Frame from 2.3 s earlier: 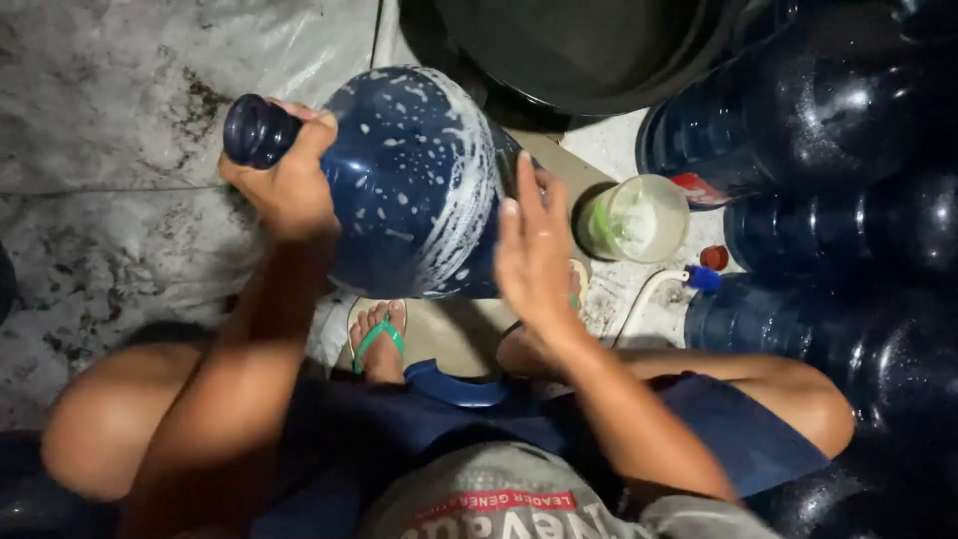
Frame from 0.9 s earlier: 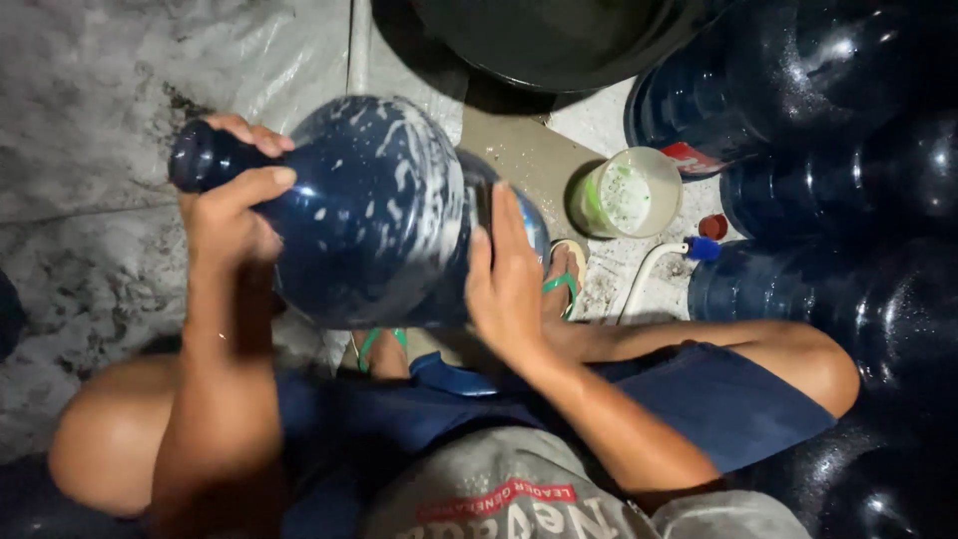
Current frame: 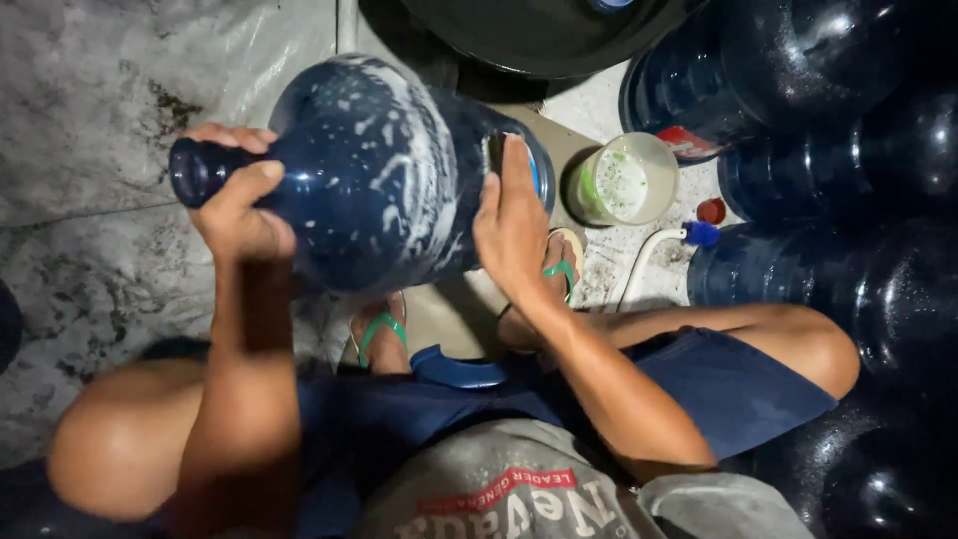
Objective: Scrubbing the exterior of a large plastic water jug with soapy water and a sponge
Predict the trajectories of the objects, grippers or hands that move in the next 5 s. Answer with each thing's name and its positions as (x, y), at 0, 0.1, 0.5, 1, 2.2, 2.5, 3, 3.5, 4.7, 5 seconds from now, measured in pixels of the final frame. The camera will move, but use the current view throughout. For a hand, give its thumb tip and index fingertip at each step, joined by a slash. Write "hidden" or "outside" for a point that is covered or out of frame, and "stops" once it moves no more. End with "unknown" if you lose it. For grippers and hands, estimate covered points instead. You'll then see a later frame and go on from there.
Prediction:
scrubbing sponge: (497, 162) (471, 197) (477, 226) (484, 181) (488, 167) (488, 162) (468, 190) (480, 185) (492, 212) (503, 147)
left hand: (272, 172)/(232, 149) (273, 179)/(235, 146) (239, 126)/(187, 146) (284, 171)/(247, 160) (267, 148)/(226, 148) (268, 154)/(224, 141) (264, 115)/(204, 120) (278, 101)/(207, 75) (273, 87)/(215, 80) (292, 108)/(243, 95)
right hand: (492, 177)/(512, 138) (461, 226)/(482, 171) (471, 248)/(490, 200) (476, 204)/(472, 157) (482, 179)/(519, 141) (480, 182)/(507, 133) (464, 214)/(474, 162) (506, 228)/(465, 172) (482, 229)/(502, 181) (503, 158)/(518, 125)

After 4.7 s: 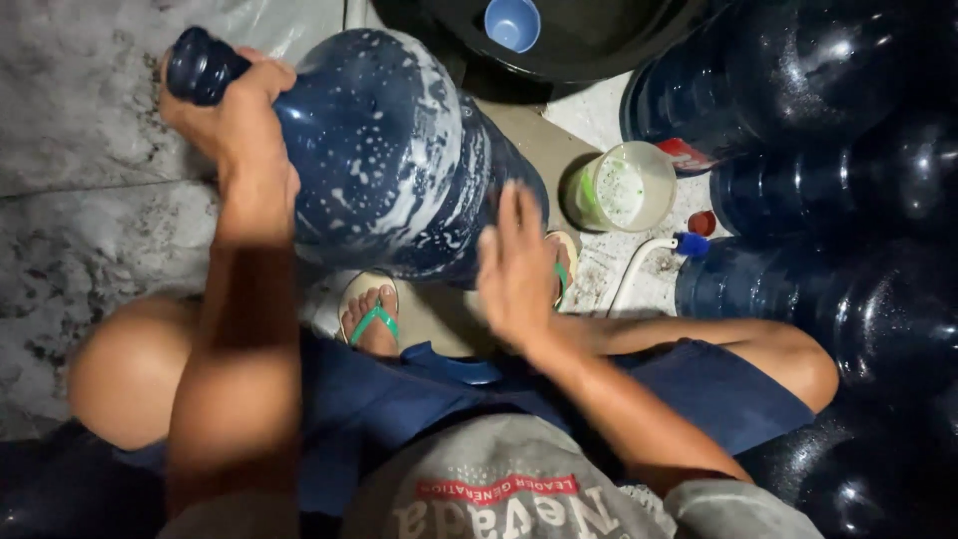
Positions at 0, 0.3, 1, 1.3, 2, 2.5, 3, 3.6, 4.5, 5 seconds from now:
large blue plastic water jug: (389, 159) (398, 169) (393, 174) (395, 185) (401, 187) (399, 178) (393, 170) (383, 174) (400, 200) (425, 161)
scrubbing sponge: (500, 213) (513, 149) (489, 246) (512, 181) (500, 201) (490, 204) (462, 231) (485, 226) (514, 198) (497, 248)
left hand: (289, 72)/(230, 61) (308, 95)/(259, 78) (301, 95)/(260, 74) (318, 98)/(279, 77) (338, 109)/(300, 88) (325, 101)/(291, 81) (299, 73)/(225, 65) (286, 78)/(215, 66) (340, 123)/(300, 88) (324, 68)/(252, 94)
right hand: (490, 229)/(511, 183) (513, 160)/(528, 128) (478, 260)/(510, 214) (523, 171)/(495, 159) (497, 219)/(516, 171) (475, 234)/(507, 184) (462, 270)/(451, 200) (473, 249)/(502, 203) (518, 212)/(513, 173) (483, 280)/(507, 234)

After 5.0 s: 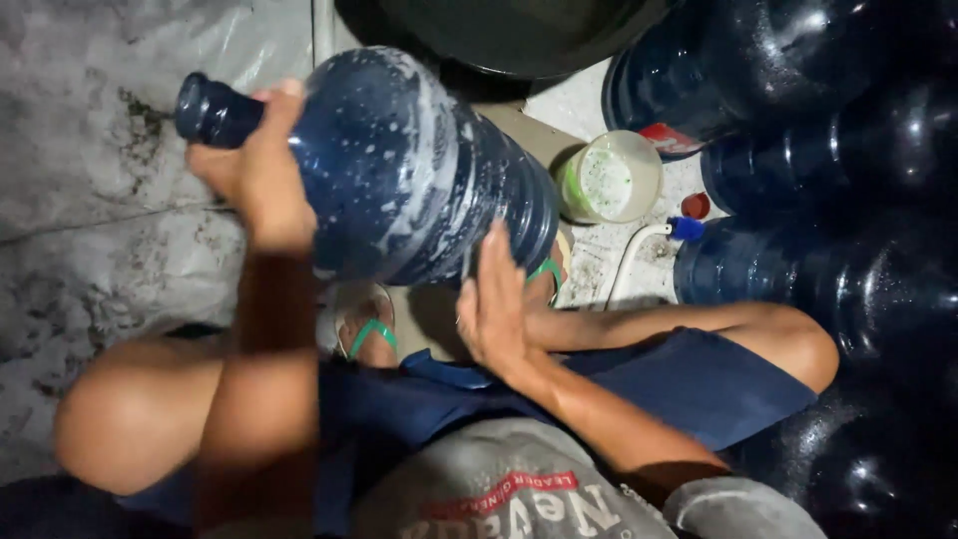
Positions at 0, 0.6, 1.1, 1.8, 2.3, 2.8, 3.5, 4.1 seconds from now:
large blue plastic water jug: (401, 172) (395, 197) (398, 193) (393, 189) (395, 196) (394, 207) (392, 231) (392, 244)
scrubbing sponge: (482, 255) (487, 145) (502, 219) (447, 265) (470, 232) (449, 274) (478, 166) (480, 177)
left hand: (287, 89)/(221, 119) (297, 128)/(241, 111) (300, 124)/(252, 111) (301, 120)/(270, 114) (309, 127)/(284, 119) (300, 103)/(230, 104) (328, 130)/(287, 110) (320, 119)/(290, 107)
right hand: (471, 287)/(490, 240) (494, 144)/(487, 122) (498, 235)/(516, 199) (436, 299)/(461, 243) (458, 268)/(476, 214) (431, 316)/(437, 266) (491, 150)/(474, 189) (486, 190)/(487, 151)

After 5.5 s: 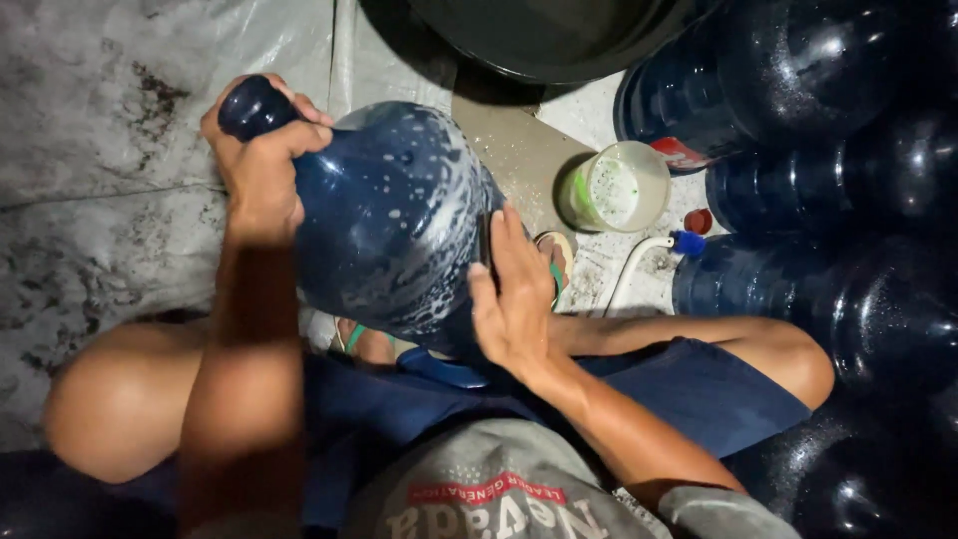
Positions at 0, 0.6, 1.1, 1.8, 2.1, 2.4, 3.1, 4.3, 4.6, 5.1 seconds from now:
large blue plastic water jug: (395, 222) (400, 220) (400, 218) (416, 214) (413, 206) (431, 225) (419, 220) (408, 180) (408, 196) (417, 189)
scrubbing sponge: (488, 240) (506, 241) (509, 218) (523, 223) (472, 293) (523, 159) (502, 156) (529, 182) (515, 172) (498, 210)
left hand: (326, 131)/(294, 105) (330, 132)/(291, 99) (324, 133)/(282, 101) (309, 130)/(264, 102) (287, 128)/(255, 130) (365, 161)/(322, 133) (342, 145)/(295, 114) (330, 146)/(289, 112) (323, 161)/(289, 116) (319, 149)/(284, 115)
right hand: (479, 266)/(499, 213) (496, 266)/(517, 223) (509, 236)/(518, 203) (509, 246)/(535, 210) (427, 317)/(480, 276) (536, 156)/(528, 139) (500, 151)/(502, 133) (522, 204)/(547, 153) (516, 194)/(533, 137) (489, 255)/(512, 177)

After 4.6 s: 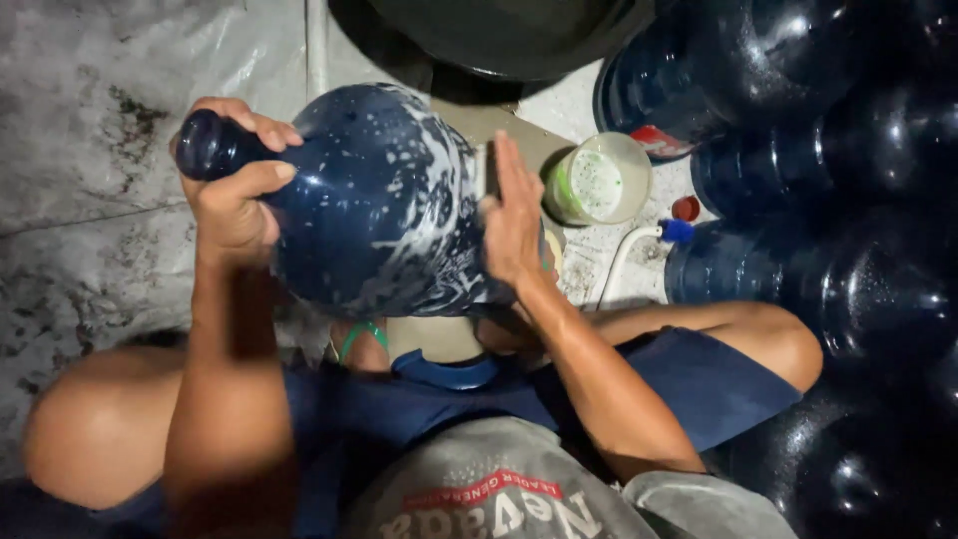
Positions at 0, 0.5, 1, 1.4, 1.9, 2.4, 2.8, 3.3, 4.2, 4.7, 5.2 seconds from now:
large blue plastic water jug: (377, 201) (386, 193) (386, 179) (391, 182) (386, 204) (393, 160) (380, 167) (378, 179) (372, 187) (364, 194) (379, 187)
scrubbing sponge: (488, 171) (468, 210) (495, 209) (489, 207) (469, 231) (489, 195) (464, 200) (492, 197) (485, 237) (485, 190) (450, 247)
left hand: (288, 172)/(250, 129) (283, 160)/(246, 128) (280, 147)/(241, 128) (295, 148)/(259, 132) (265, 116)/(208, 114) (308, 167)/(257, 122) (259, 105)/(196, 95) (268, 130)/(227, 108) (270, 134)/(230, 110) (274, 143)/(248, 111) (295, 104)/(239, 84)
right hand: (490, 192)/(503, 135) (459, 255)/(481, 176) (480, 238)/(528, 185) (473, 231)/(517, 176) (460, 273)/(484, 195) (477, 217)/(511, 160) (456, 236)/(476, 160) (493, 225)/(511, 169) (473, 247)/(498, 197) (485, 207)/(498, 163) (438, 275)/(457, 224)

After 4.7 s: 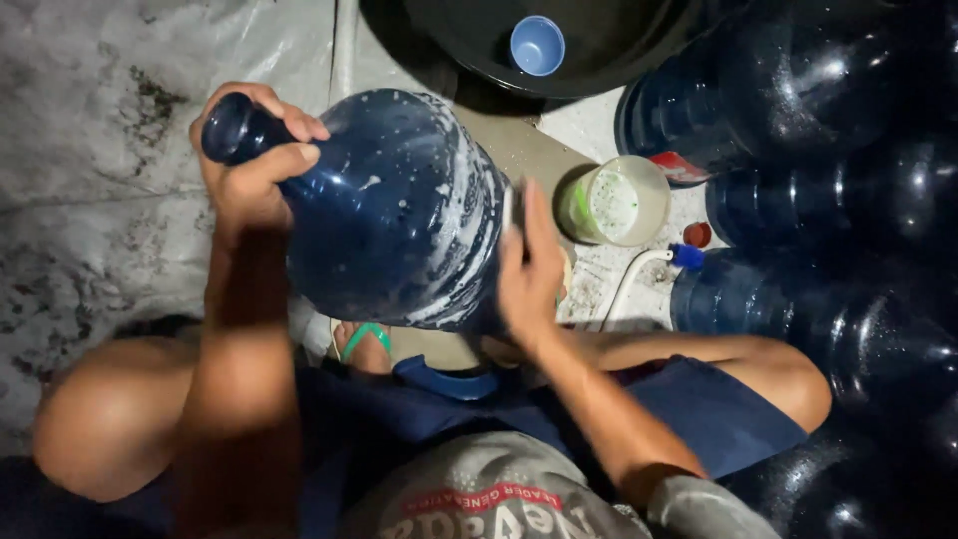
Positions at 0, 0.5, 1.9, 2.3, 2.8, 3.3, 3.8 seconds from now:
large blue plastic water jug: (395, 210) (409, 202) (397, 265) (407, 238) (399, 226) (392, 235) (396, 260)
scrubbing sponge: (513, 211) (476, 269) (510, 218) (535, 204) (495, 246) (479, 291) (512, 286)
left hand: (309, 153)/(286, 119) (332, 113)/(279, 90) (345, 164)/(316, 155) (350, 182)/(320, 147) (312, 127)/(236, 122) (314, 140)/(281, 135) (344, 180)/(315, 150)
right hand: (512, 229)/(529, 185) (461, 296)/(485, 247) (504, 235)/(520, 190) (524, 218)/(554, 177) (482, 268)/(507, 219) (466, 322)/(496, 265) (505, 308)/(524, 259)

